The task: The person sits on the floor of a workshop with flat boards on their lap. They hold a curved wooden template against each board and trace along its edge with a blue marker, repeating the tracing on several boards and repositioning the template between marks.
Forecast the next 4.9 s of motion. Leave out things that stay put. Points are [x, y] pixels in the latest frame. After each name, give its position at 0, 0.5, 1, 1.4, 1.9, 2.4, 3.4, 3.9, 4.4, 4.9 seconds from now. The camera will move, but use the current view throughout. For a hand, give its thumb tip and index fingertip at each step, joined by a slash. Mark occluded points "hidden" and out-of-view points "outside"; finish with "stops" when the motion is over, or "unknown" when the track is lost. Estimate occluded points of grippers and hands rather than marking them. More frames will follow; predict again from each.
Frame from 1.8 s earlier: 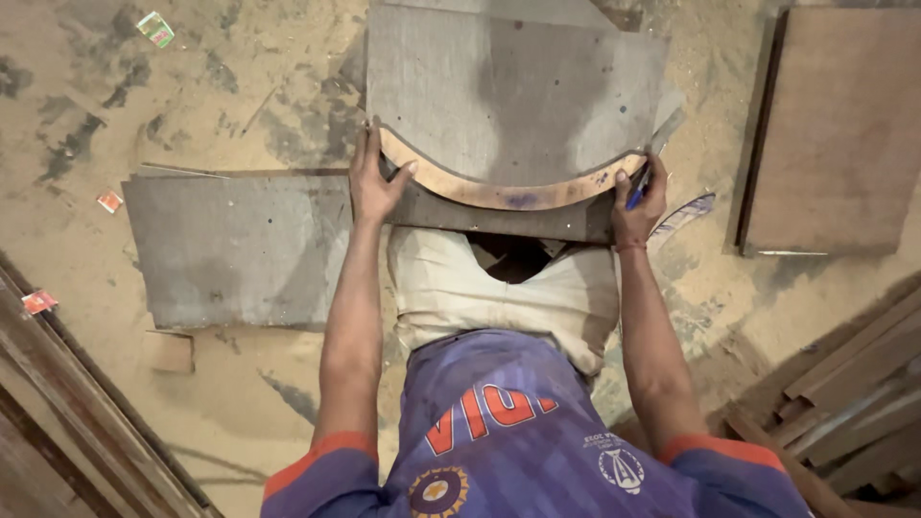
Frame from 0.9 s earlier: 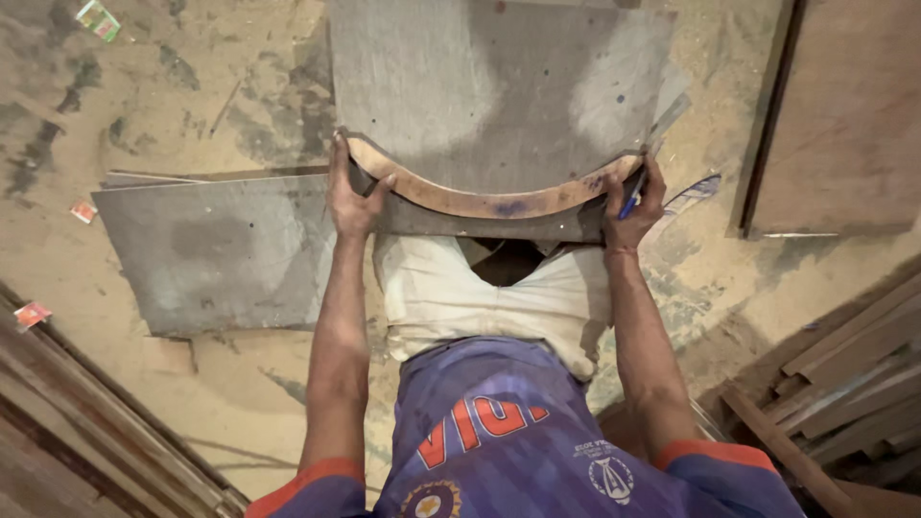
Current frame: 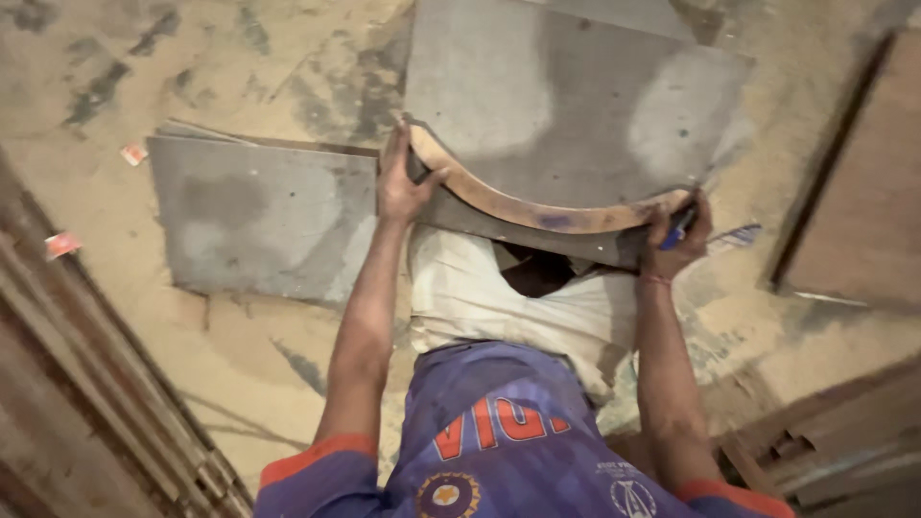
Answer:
blue marker pen: [676, 233] [675, 233] [674, 231] [674, 229] [673, 231] [677, 232] [441, 98] [476, 134] [563, 188] [653, 181]
left hand: [454, 167]/[402, 110] [455, 164]/[405, 109] [458, 162]/[403, 100] [450, 156]/[403, 113] [546, 251]/[537, 209] [549, 262]/[541, 214] [535, 252]/[546, 208] [546, 267]/[545, 214] [543, 260]/[541, 208] [539, 262]/[536, 213]
right hand: [664, 194]/[706, 182] [658, 194]/[708, 180] [656, 193]/[704, 181] [656, 194]/[705, 180] [658, 194]/[707, 181] [657, 196]/[709, 182] [408, 108]/[405, 99] [451, 142]/[444, 135] [542, 199]/[539, 191] [640, 197]/[633, 190]

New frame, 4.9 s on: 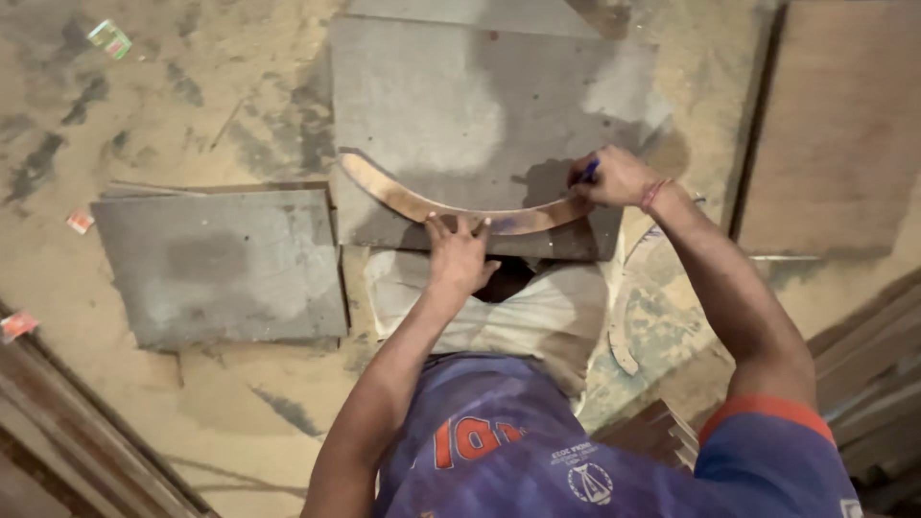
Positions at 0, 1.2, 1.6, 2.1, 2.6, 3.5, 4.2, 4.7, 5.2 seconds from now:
blue marker pen: [589, 171] [604, 282] [401, 281] [336, 223] [335, 229] [569, 249] [646, 219] [550, 256] [626, 212]
left hand: [496, 267]/[485, 219] [510, 250]/[484, 212] [535, 234]/[500, 204] [542, 246]/[496, 200] [537, 236]/[492, 203] [518, 230]/[493, 206] [509, 230]/[483, 207] [513, 230]/[486, 202] [392, 197]/[369, 138]
right hand: [579, 188]/[572, 183] [580, 267]/[579, 245] [388, 258]/[372, 233] [318, 193]/[305, 157] [324, 202]/[312, 159] [552, 236]/[552, 227] [637, 191]/[640, 181] [542, 238]/[545, 230] [616, 182]/[642, 162]

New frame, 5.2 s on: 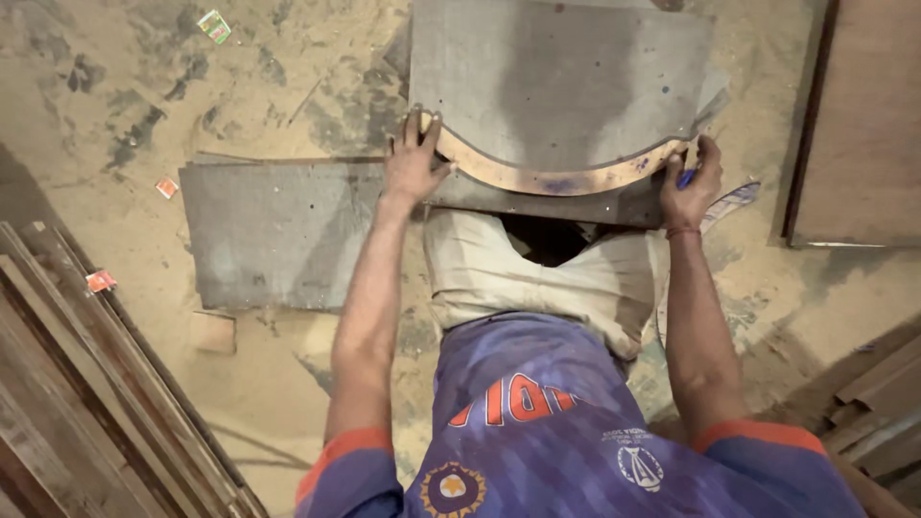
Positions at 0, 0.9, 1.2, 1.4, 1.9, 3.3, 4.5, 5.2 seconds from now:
curved wooden template: [550, 183] [537, 215] [538, 219] [538, 221] [538, 213] [540, 210] [562, 187] [570, 178]
blue marker pen: [686, 177] [673, 215] [672, 225] [673, 227] [669, 212] [669, 207] [676, 187] [678, 184]
left hand: [458, 161]/[443, 102] [451, 194]/[414, 144] [449, 202]/[407, 149] [448, 204]/[408, 151] [500, 229]/[507, 200] [516, 211]/[527, 195] [389, 173]/[351, 154] [379, 227]/[336, 208]
right hand: [676, 148]/[703, 126] [660, 191]/[688, 173] [660, 200]/[686, 183] [661, 202]/[683, 187] [662, 190]/[676, 175] [662, 184]/[681, 168] [663, 160]/[685, 147] [657, 162]/[686, 146]

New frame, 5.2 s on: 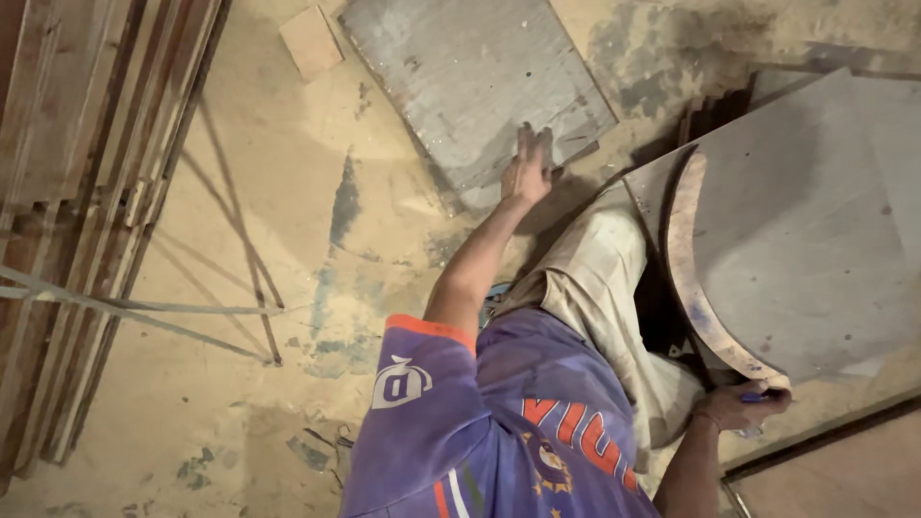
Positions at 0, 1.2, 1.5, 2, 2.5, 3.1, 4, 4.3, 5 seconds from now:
curved wooden template: [694, 302] [683, 288] [673, 291] [777, 377] [769, 382] [771, 379] stops
blue marker pen: [760, 397] [714, 361] [684, 350] [690, 427] [685, 424] [688, 419] [689, 421] [694, 421] [699, 423]
grey rectangular board: [784, 230] [784, 230] [781, 248] [770, 254] [757, 250] [759, 251] [758, 253] [760, 249] [758, 245]
left hand: [554, 165]/[549, 111] [571, 163]/[549, 146] [649, 182]/[631, 180] [646, 181]/[637, 186] [631, 182]/[619, 176] [638, 182]/[628, 176] [634, 160]/[625, 171] [634, 149]/[629, 147] [648, 163]/[630, 162]
right hand: [773, 372]/[794, 383] [703, 338]/[735, 340] [683, 336]/[711, 322] [694, 397]/[713, 417] [686, 400]/[703, 417] [686, 397]/[701, 412] [692, 395]/[707, 411] [698, 395]/[713, 411] [700, 397]/[716, 411]

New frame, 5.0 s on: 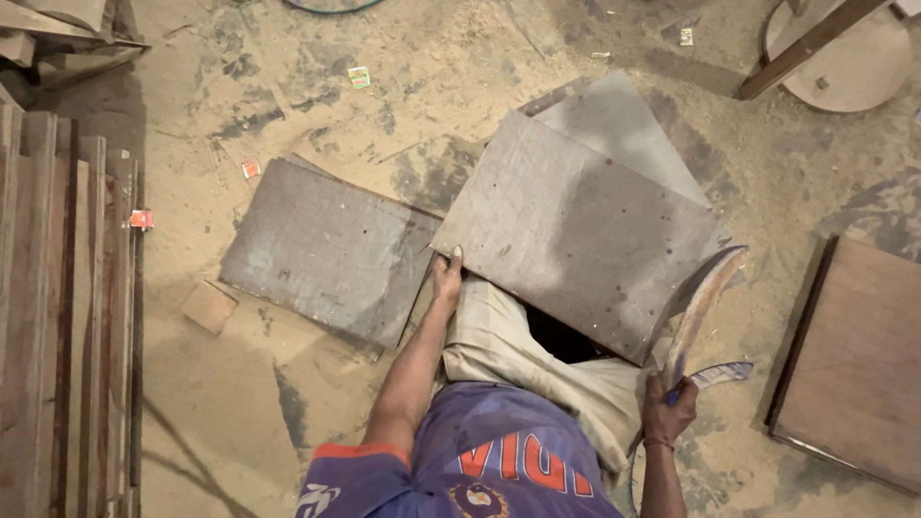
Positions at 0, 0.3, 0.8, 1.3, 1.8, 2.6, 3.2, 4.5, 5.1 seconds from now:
curved wooden template: [694, 314] [692, 316] [693, 315] [696, 316] [574, 322] [533, 313] [535, 316] stops
blue marker pen: [675, 393] [673, 394] [672, 395] [672, 400] [599, 381] [573, 349] [561, 352] stops
left hand: [461, 234]/[460, 240] [462, 236]/[459, 236] [462, 237]/[459, 233] [462, 242]/[454, 235] [488, 269]/[463, 241] [509, 310]/[522, 291] [517, 313]/[528, 307] stops
right hand: [655, 369]/[681, 373] [654, 369]/[678, 374] [654, 371]/[678, 374] [653, 376]/[677, 380] [587, 358]/[605, 340] [565, 339]/[575, 315] [549, 337]/[562, 318] [553, 345]/[561, 326] [551, 339]/[562, 325]

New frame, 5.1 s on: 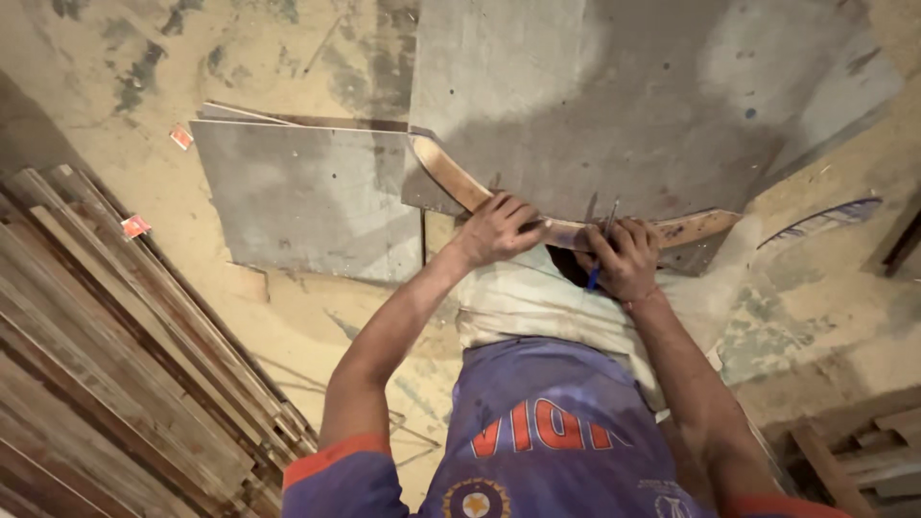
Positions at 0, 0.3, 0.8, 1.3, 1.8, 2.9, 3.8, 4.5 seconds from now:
curved wooden template: [561, 233] [558, 232] [561, 231] [587, 210] [594, 210] stops
blue marker pen: [597, 266] [596, 271] [599, 261] [623, 240] [633, 240] [636, 235] [635, 236] [616, 240]
left hand: [533, 235]/[543, 226] [533, 238]/[544, 226] [537, 231]/[547, 222] [563, 220]/[575, 205] [574, 217]/[585, 203] [579, 219]/[589, 203] [584, 212]/[598, 192] [582, 208]/[601, 185]
right hand: [580, 248]/[591, 229] [579, 247]/[590, 228] [580, 247]/[592, 225] [600, 224]/[618, 200] [608, 223]/[631, 199] [604, 222]/[630, 194] [602, 219]/[630, 189] [586, 219]/[599, 190]

